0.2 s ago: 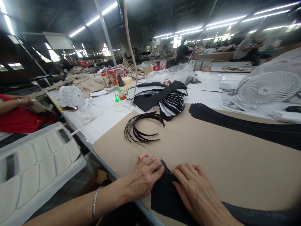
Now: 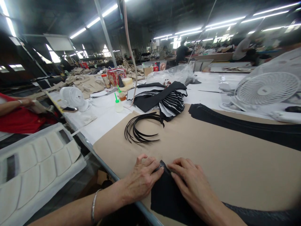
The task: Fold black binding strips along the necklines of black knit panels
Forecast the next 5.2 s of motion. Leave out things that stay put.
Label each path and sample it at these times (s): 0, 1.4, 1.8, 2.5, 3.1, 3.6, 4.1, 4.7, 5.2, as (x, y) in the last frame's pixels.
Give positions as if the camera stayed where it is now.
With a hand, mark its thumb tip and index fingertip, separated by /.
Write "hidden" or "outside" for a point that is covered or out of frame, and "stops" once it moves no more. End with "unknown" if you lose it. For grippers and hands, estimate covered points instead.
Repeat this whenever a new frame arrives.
black knit panel with neckline binding: (184, 211) (177, 209) (179, 210) (208, 210) (214, 209) (214, 210) (190, 208) (209, 218) (201, 216)
left hand: (158, 175)/(165, 171) (156, 176)/(164, 169) (154, 176)/(163, 172) (159, 160)/(164, 160) (161, 158)/(164, 161) (158, 164)/(166, 166) (156, 165)/(164, 164) (160, 177)/(171, 174) (158, 177)/(169, 171)
right hand: (175, 173)/(167, 170) (175, 178)/(161, 167) (173, 175)/(163, 164) (172, 173)/(167, 164) (175, 180)/(167, 170) (173, 173)/(168, 168) (174, 171)/(170, 165) (175, 173)/(172, 171) (175, 173)/(172, 172)

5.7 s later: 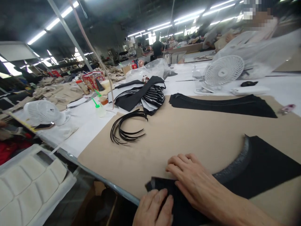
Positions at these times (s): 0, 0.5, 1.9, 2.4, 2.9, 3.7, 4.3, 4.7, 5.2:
black knit panel with neckline binding: (212, 196) (215, 199) (225, 197) (225, 197) (224, 197) (223, 196) (220, 198) (219, 200) (218, 198)
left hand: (164, 207)/(170, 198) (159, 203)/(165, 193) (168, 186)/(164, 186) (164, 172)/(167, 177) (165, 175)/(169, 180) (156, 192)/(168, 184) (155, 196)/(163, 182) stops
right hand: (179, 179)/(171, 179) (193, 173)/(181, 169) (178, 197)/(170, 187) (177, 198)/(170, 187) (176, 198)/(170, 187) (178, 196)/(170, 182) (173, 182)/(168, 182) (176, 187)/(167, 184) (172, 186)/(162, 175)

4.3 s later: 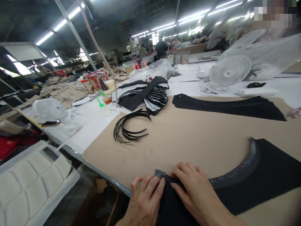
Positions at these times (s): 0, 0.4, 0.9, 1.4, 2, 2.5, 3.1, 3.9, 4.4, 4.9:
black knit panel with neckline binding: (223, 199) (223, 201) (221, 199) (219, 198) (211, 197) (212, 195) (212, 194) (214, 193) stops
right hand: (175, 182)/(170, 182) (178, 187)/(169, 184) (174, 186)/(164, 175) (169, 175)/(166, 178) (168, 176)/(164, 181) (172, 174)/(161, 171) (168, 179)/(162, 178) (183, 184)/(163, 172) (185, 191)/(162, 178) (184, 187)/(162, 175)

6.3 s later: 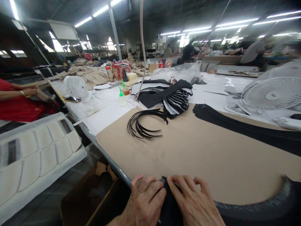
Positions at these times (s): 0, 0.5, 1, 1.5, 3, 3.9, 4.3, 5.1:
black knit panel with neckline binding: (228, 217) (225, 216) (224, 216) (223, 216) outside outside outside outside
left hand: (162, 197)/(167, 192) (161, 198)/(166, 191) (161, 199)/(166, 191) (161, 200)/(167, 189) (161, 180)/(160, 181) (184, 195)/(196, 204) (185, 195)/(195, 208) (187, 214)/(199, 207)
right hand: (180, 196)/(168, 180) (178, 193)/(165, 176) (174, 196)/(163, 181) (173, 195)/(161, 181) outside (206, 215)/(200, 208) (207, 215)/(204, 216) (217, 224)/(206, 223)

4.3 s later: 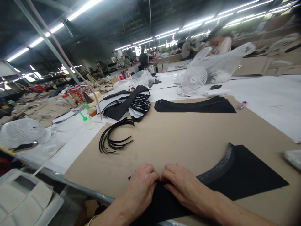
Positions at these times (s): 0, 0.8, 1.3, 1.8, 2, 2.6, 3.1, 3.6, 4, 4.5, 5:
left hand: (152, 180)/(161, 185) (153, 194)/(162, 183) (154, 198)/(162, 182) (143, 194)/(151, 184) (143, 190)/(152, 181) (147, 191)/(155, 180) (159, 185)/(170, 184) (161, 183)/(173, 187) (165, 188)/(174, 185) (159, 198)/(172, 184) (170, 188)/(179, 182)
right hand: (168, 185)/(166, 187) (175, 188)/(169, 192) (173, 190)/(166, 192) (173, 193)/(168, 196) (173, 193)/(169, 196) (174, 190)/(170, 185) (176, 188)/(174, 184) (183, 186)/(178, 186) (181, 185)/(180, 192) (185, 191)/(180, 194) (188, 192)/(184, 184)

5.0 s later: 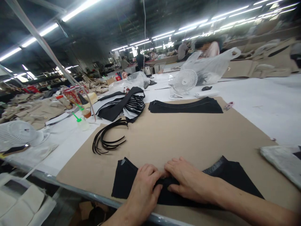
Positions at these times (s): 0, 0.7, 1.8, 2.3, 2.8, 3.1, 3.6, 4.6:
black knit panel with neckline binding: (179, 191) (181, 193) (179, 194) (180, 193) (183, 193) (186, 193) (190, 194) (190, 193)
left hand: (157, 185)/(166, 179) (161, 193)/(171, 183) (155, 198)/(159, 179) (147, 184)/(148, 165) (171, 183)/(182, 181) (172, 183)/(185, 184) (179, 189)/(189, 184) (190, 187)/(207, 189)
right hand: (173, 188)/(170, 181) (180, 185)/(178, 190) (184, 191)/(174, 192) (181, 188)/(175, 188) (191, 187)/(186, 182) (197, 185)/(194, 183) (197, 184)/(200, 191) (215, 188)/(211, 189)

